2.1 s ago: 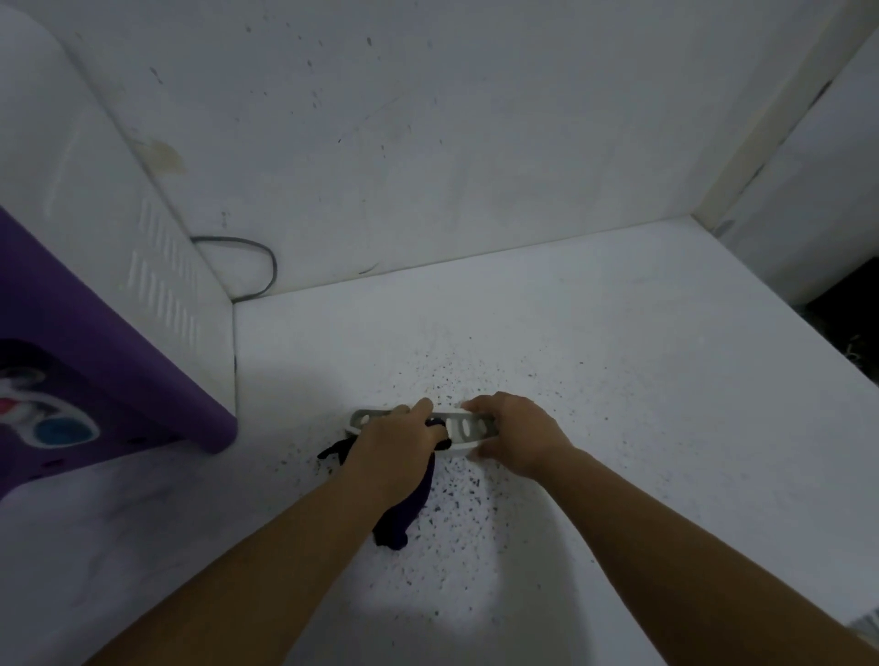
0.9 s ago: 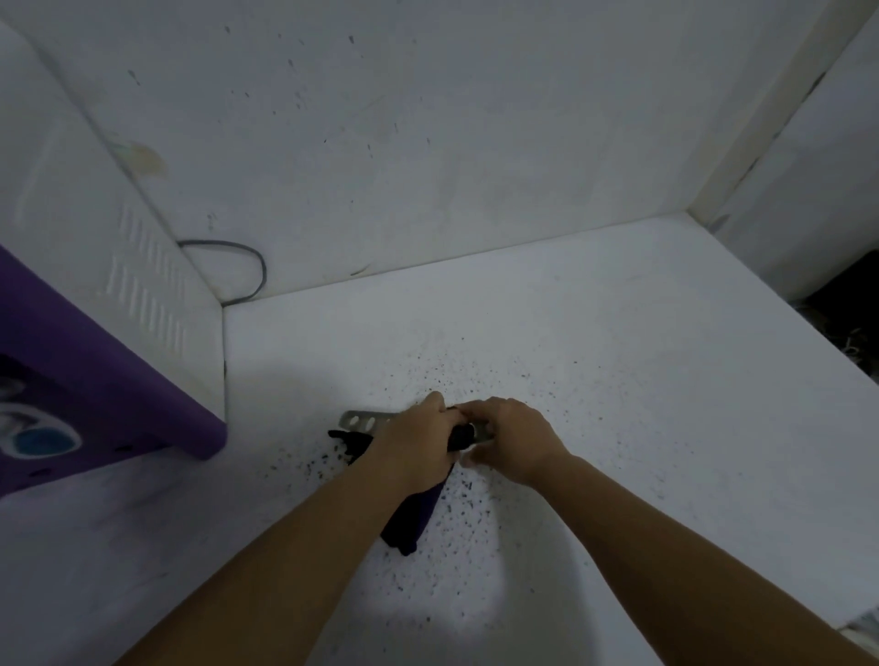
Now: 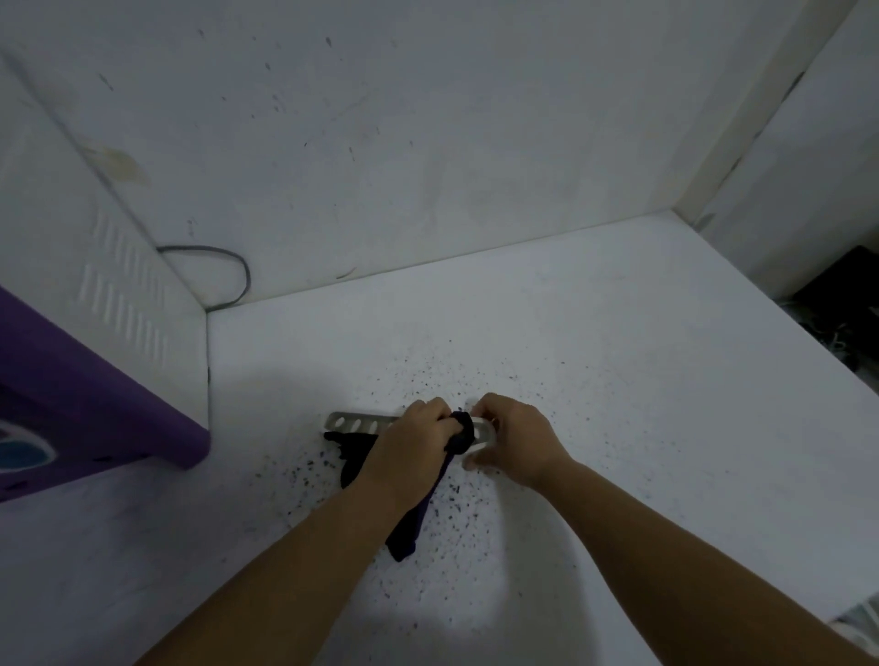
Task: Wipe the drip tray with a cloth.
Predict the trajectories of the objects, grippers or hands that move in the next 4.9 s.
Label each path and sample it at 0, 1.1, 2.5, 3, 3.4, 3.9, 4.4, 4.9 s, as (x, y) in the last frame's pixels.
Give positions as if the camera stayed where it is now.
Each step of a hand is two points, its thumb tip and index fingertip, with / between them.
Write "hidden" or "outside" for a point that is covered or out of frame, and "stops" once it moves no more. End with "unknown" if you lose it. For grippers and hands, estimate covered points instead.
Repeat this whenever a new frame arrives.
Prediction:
white slotted drip tray: (409, 430) (413, 430) (397, 439) (396, 448) (381, 446) (380, 433) (363, 422) (363, 431)
dark purple cloth: (415, 497) (413, 496) (415, 497) (408, 504) (440, 483) (430, 496) (426, 497) (421, 506)
left hand: (439, 437)/(452, 431) (474, 418)/(470, 423) (418, 455)/(396, 407) (371, 494)/(365, 432) (342, 493)/(341, 442) (335, 470)/(329, 400) (343, 413)/(340, 398) (349, 418)/(341, 400)
right hand: (465, 466)/(473, 425) (465, 464)/(477, 429) (418, 453)/(405, 423) (425, 458)/(408, 422) (514, 410)/(509, 398) (452, 415)/(453, 409) (475, 410)/(472, 403) (459, 436)/(454, 434)

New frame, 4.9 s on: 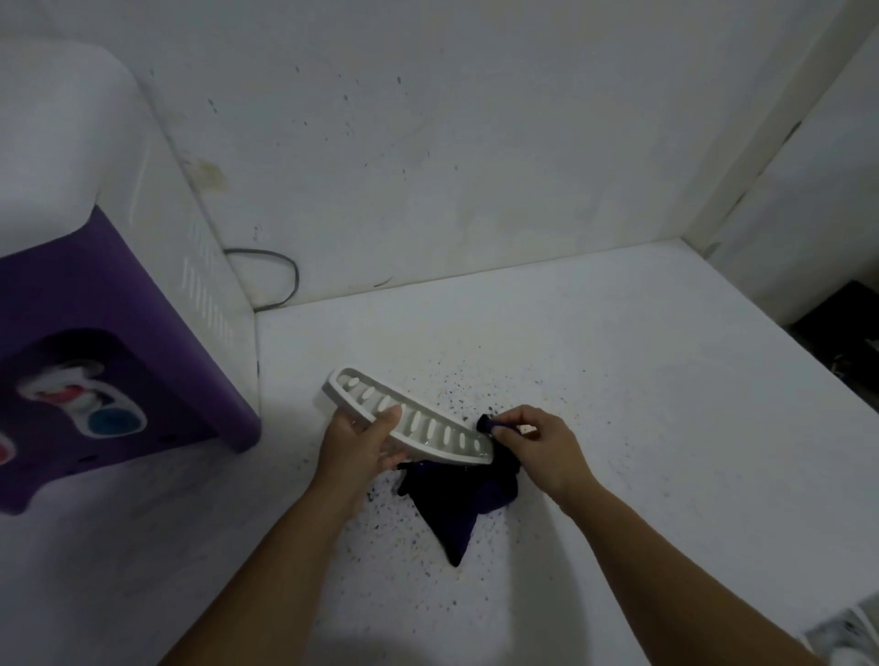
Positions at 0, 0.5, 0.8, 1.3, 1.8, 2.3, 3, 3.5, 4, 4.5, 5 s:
left hand: (400, 406)/(388, 392) (405, 403)/(390, 389) (404, 406)/(390, 391) (403, 407)/(388, 389) (407, 409)/(391, 393) (421, 405)/(403, 390) (412, 407)/(395, 391) (412, 405)/(396, 391) (422, 403)/(403, 389) stops
right hand: (495, 429)/(491, 427) (494, 449)/(484, 443) (484, 449)/(484, 445) (482, 458)/(481, 456) (485, 475)/(488, 460) (468, 448)/(466, 450) (489, 458)/(483, 458) (482, 461)/(479, 456) (472, 473)/(479, 468) (486, 446)/(487, 449) (477, 446)/(475, 451)

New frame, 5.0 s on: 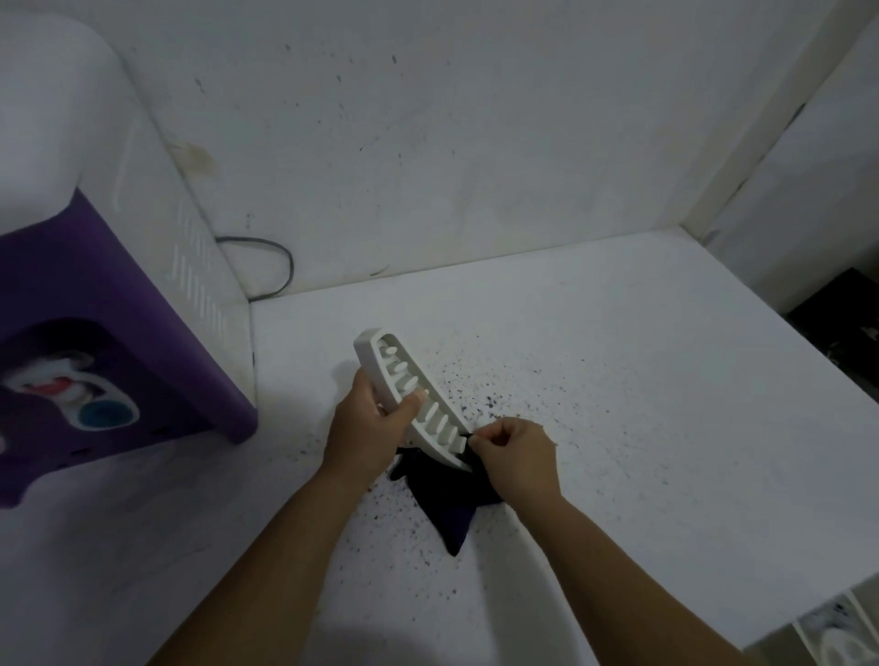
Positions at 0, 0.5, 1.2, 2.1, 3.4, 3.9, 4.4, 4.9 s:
dark purple cloth: (449, 492) (446, 491) (448, 491) (444, 491) (448, 487) (464, 478) stops
left hand: (420, 391)/(403, 380) (419, 394)/(400, 379) (422, 394)/(404, 381) (422, 390)/(403, 376) (414, 359)/(411, 341) (431, 358)/(422, 344) (420, 360)/(414, 342) (408, 326)/(424, 328)
right hand: (476, 436)/(474, 441) (469, 456)/(464, 447) (471, 425)/(467, 429) (450, 434)/(448, 416) (454, 414)/(467, 413) (444, 404)/(454, 394) (451, 390)/(440, 394) (443, 402)/(432, 397)

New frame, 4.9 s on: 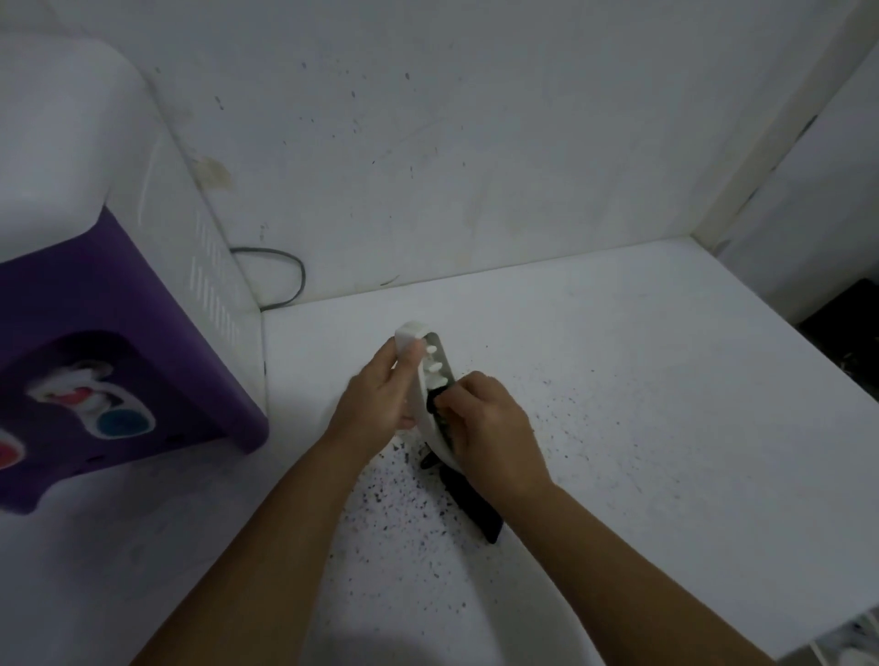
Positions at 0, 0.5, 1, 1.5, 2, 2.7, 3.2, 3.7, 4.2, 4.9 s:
white slotted drip tray: (433, 398) (441, 399) (442, 400) (453, 391) (489, 393) (542, 387) (556, 378) (508, 383) stops
dark purple cloth: (471, 494) (475, 484) (480, 481) (496, 468) (492, 469) (494, 463) (483, 454) (480, 470) stops
left hand: (420, 338)/(436, 340) (434, 351)/(436, 345) (441, 355)/(439, 343) (444, 338)/(435, 346) (439, 345)/(447, 351) (462, 437)/(453, 457) (466, 402)/(463, 394) (455, 426)/(444, 409) (450, 440)/(456, 418) (465, 424)/(469, 404)
right hand: (454, 414)/(443, 409) (460, 377)/(452, 367) (468, 365)/(458, 363) (517, 390)/(502, 371) (512, 407)/(521, 412) (602, 371)/(602, 372) (626, 343)/(626, 343) (536, 332)/(544, 311) (548, 336)/(556, 328) (534, 337)/(544, 322)

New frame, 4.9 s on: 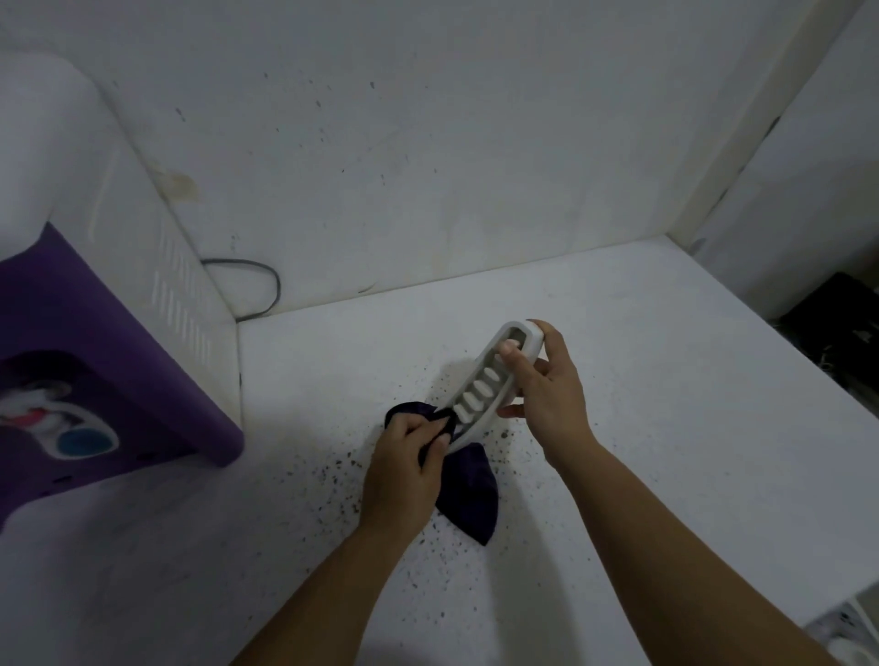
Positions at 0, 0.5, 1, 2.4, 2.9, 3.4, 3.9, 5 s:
white slotted drip tray: (485, 390) (488, 389) (486, 388) (473, 380) (467, 375) (466, 378) (462, 380) (369, 380)
dark purple cloth: (459, 477) (461, 474) (465, 478) (463, 478) (455, 470) (462, 474) (459, 475) (434, 476)
left hand: (439, 430)/(445, 410) (442, 424)/(450, 413) (453, 423)/(458, 399) (462, 399)/(475, 380) (440, 368)/(450, 352) (447, 394)/(457, 380) (427, 405)/(433, 387) (331, 316)/(326, 299)
right hand: (505, 341)/(515, 326) (507, 344)/(517, 328) (510, 341)/(512, 326) (481, 342)/(494, 316) (464, 334)/(474, 311) (474, 333)/(476, 312) (469, 335)/(473, 312) (473, 488)/(487, 483)

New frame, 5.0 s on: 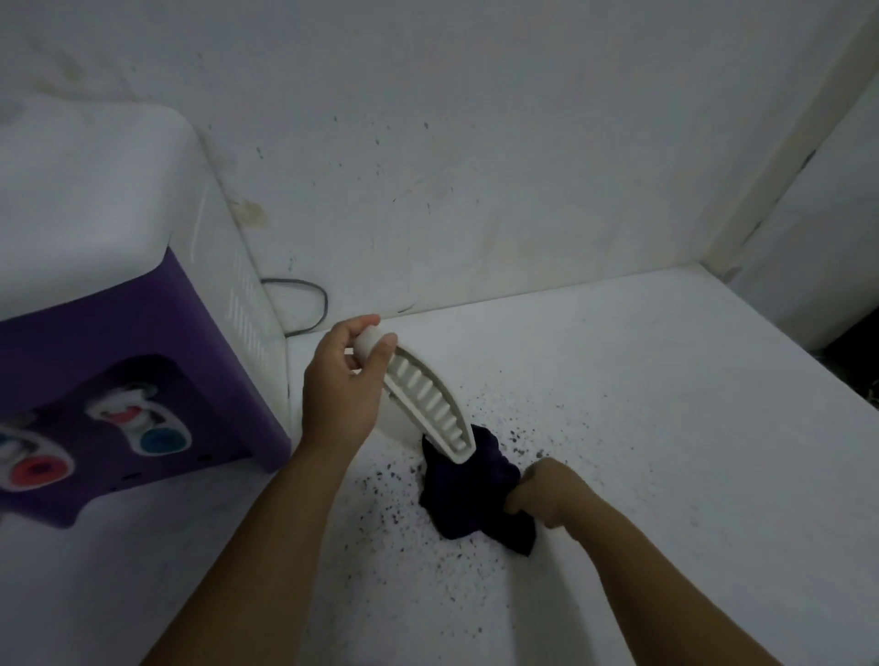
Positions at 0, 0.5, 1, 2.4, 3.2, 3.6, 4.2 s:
white slotted drip tray: (419, 394) (416, 411) (395, 428) (403, 419) (407, 421) stops
dark purple cloth: (472, 492) (480, 463) (432, 475) (429, 472) (433, 482) (433, 482) (436, 492)
left hand: (388, 333)/(382, 318) (406, 347)/(394, 340) (376, 340)/(399, 360) (394, 322)/(404, 363) (398, 324)/(404, 366) (399, 322)/(399, 366) (403, 320)/(407, 361)
right hand: (510, 506)/(525, 501) (489, 422)/(484, 386) (423, 396)/(416, 392) (420, 389)/(417, 381) (435, 399)/(430, 399) (436, 397)/(430, 395) (447, 415)/(440, 416)

